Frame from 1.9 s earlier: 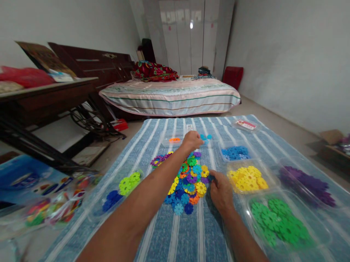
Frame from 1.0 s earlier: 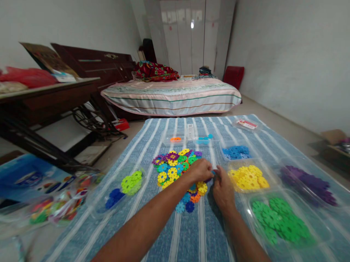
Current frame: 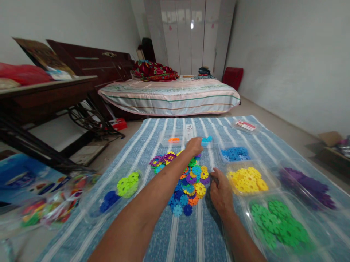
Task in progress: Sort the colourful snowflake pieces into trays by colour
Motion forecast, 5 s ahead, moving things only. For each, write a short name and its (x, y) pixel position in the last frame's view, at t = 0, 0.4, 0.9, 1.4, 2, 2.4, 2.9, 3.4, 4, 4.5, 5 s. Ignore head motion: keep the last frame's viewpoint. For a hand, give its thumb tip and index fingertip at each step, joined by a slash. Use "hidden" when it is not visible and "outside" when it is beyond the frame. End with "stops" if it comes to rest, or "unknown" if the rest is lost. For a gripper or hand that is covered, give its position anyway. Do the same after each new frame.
mint green snowflake piece: (196, 171) (196, 171) hidden hidden hidden hidden hidden hidden hidden (201, 164) (237, 197)
left hand: (199, 147)/(202, 144) (197, 149)/(200, 143) (196, 168)/(193, 169) (198, 176)/(197, 174) (198, 165)/(197, 165) (198, 173)/(197, 171) (199, 173)/(195, 171) (199, 172)/(196, 173) (195, 166)/(194, 169) (199, 163)/(200, 168) (217, 174)/(217, 175)

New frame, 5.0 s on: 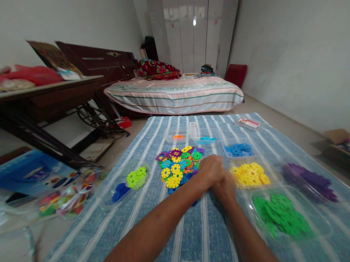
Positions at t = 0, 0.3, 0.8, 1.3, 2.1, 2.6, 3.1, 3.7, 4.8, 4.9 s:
mint green snowflake piece: (240, 188) (271, 215) (271, 215) (271, 215) hidden hidden hidden hidden hidden hidden
green snowflake piece: hidden hidden (201, 165) (250, 186) hidden hidden hidden hidden hidden hidden
left hand: (220, 167)/(220, 169) (200, 167)/(198, 165) (199, 171)/(200, 167) (245, 182)/(245, 176) (195, 158)/(196, 153) (195, 157)/(194, 158) (240, 179)/(239, 179) (184, 168)/(181, 167) (178, 158)/(177, 163) (181, 154)/(181, 159)
right hand: (214, 173)/(212, 168) (216, 175)/(213, 166) (216, 175)/(213, 167) (214, 166)/(209, 164) (215, 175)/(212, 167) (215, 175)/(212, 167) unknown

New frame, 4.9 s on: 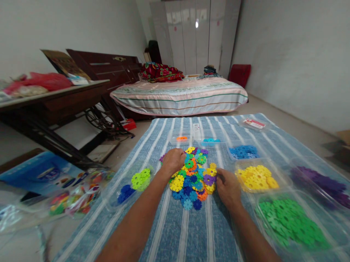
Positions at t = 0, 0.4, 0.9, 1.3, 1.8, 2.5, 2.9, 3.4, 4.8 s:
yellow snowflake piece: hidden hidden hidden hidden hidden (177, 185) (186, 185) hidden hidden
left hand: (185, 156)/(185, 160) (201, 137)/(201, 139) (178, 184)/(178, 179) (181, 180)/(178, 179) (230, 170)/(231, 169) (180, 190)/(177, 187) (186, 185)/(182, 193) (223, 178)/(224, 177) (222, 175)/(224, 171)

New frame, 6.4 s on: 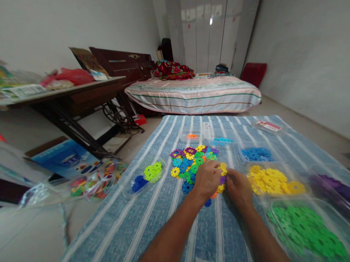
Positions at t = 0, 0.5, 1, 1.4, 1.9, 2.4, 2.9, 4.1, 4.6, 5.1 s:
left hand: (219, 171)/(222, 169) (178, 177)/(181, 176) (181, 181)/(183, 173) (189, 169)/(183, 161) (189, 154)/(181, 151) (204, 174)/(199, 165) (211, 150)/(202, 145) (221, 165)/(216, 158) (194, 171)/(191, 165) (202, 176)/(198, 166)
right hand: (229, 178)/(226, 172) (229, 179)/(226, 172) (216, 182)/(217, 177) (209, 180)/(214, 172) (207, 177)/(212, 169) (215, 177)/(215, 172) (219, 175)/(217, 173) (221, 172)/(217, 171) (222, 173)/(219, 172) (223, 173)/(220, 173)

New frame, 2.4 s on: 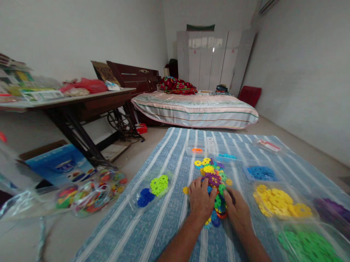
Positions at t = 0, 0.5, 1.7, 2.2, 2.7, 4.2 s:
square purple piece: hidden (228, 183) (228, 183) (228, 183) (228, 183) (339, 192)
left hand: (214, 189)/(208, 180) (219, 165)/(210, 159) (230, 181)/(224, 174) (204, 186)/(200, 179) (212, 191)/(207, 181) (206, 191)/(203, 182)
right hand: (226, 193)/(224, 188) (230, 191)/(226, 189) (231, 189)/(226, 187) (233, 189)/(228, 189) (233, 190)/(229, 189) outside

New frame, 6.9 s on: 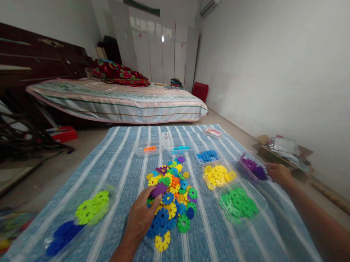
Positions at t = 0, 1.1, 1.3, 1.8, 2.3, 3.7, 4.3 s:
clear tray of purple pieces: (254, 168) (248, 169) (247, 170) stops
round purple snowflake piece: (159, 190) (159, 191) (160, 192) (160, 193) (159, 194) (161, 201) (158, 200)
green snowflake piece: (192, 194) (192, 194) (192, 194) (192, 194) (193, 200) (224, 209) hidden
right hand: (268, 171)/(264, 168) (261, 170)/(259, 169) unknown

